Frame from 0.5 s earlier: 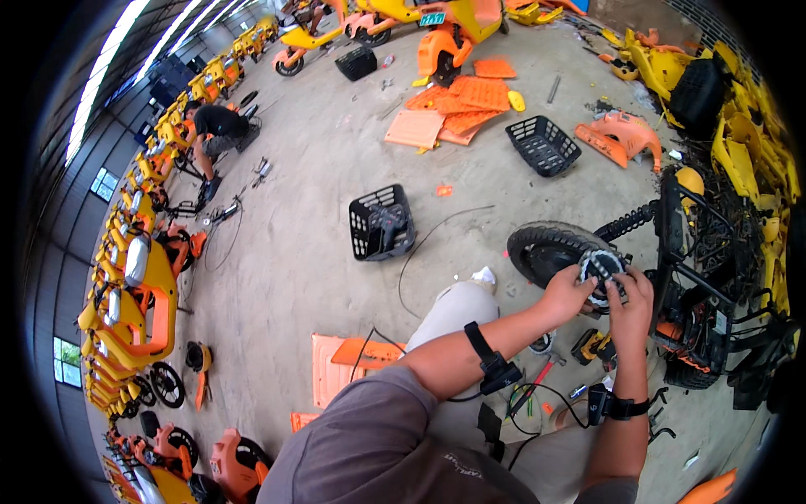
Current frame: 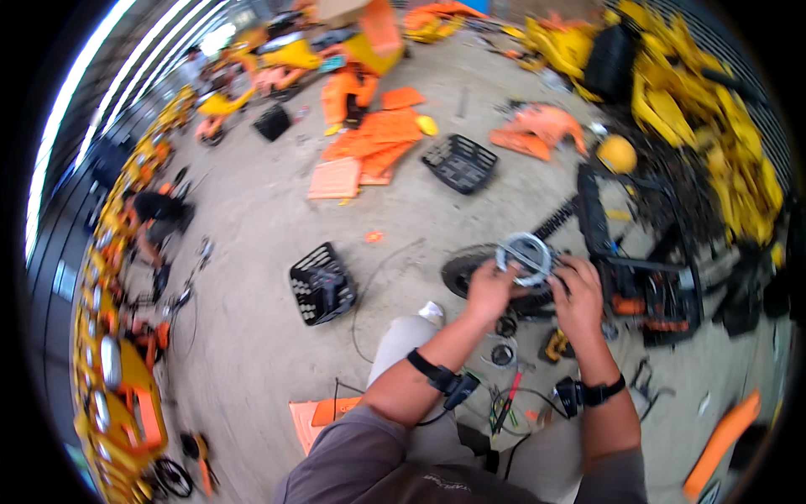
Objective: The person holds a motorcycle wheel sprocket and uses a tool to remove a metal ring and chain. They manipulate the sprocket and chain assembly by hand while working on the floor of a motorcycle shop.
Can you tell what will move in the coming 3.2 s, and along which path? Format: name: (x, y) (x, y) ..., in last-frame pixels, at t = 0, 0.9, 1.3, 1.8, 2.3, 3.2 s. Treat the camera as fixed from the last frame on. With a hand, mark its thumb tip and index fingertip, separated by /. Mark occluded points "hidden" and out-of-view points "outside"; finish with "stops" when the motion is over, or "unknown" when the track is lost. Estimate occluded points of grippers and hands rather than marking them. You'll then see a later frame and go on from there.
silver toothed metal ring: (524, 260) (505, 273) (519, 291) (497, 281) (512, 297) (512, 294)
metal roller chain: (529, 261) (513, 276) (519, 291) stops
left hand: (514, 261)/(519, 264) (496, 277)/(499, 277) (509, 295)/(512, 294) (486, 285)/(489, 285) (503, 301)/(505, 301) (502, 299)/(503, 298)
right hand: (553, 280)/(558, 271) (537, 295)/(545, 289) (533, 308)/(540, 299) (552, 314)/(558, 308) (529, 313)/(537, 300) (533, 307)/(542, 294)

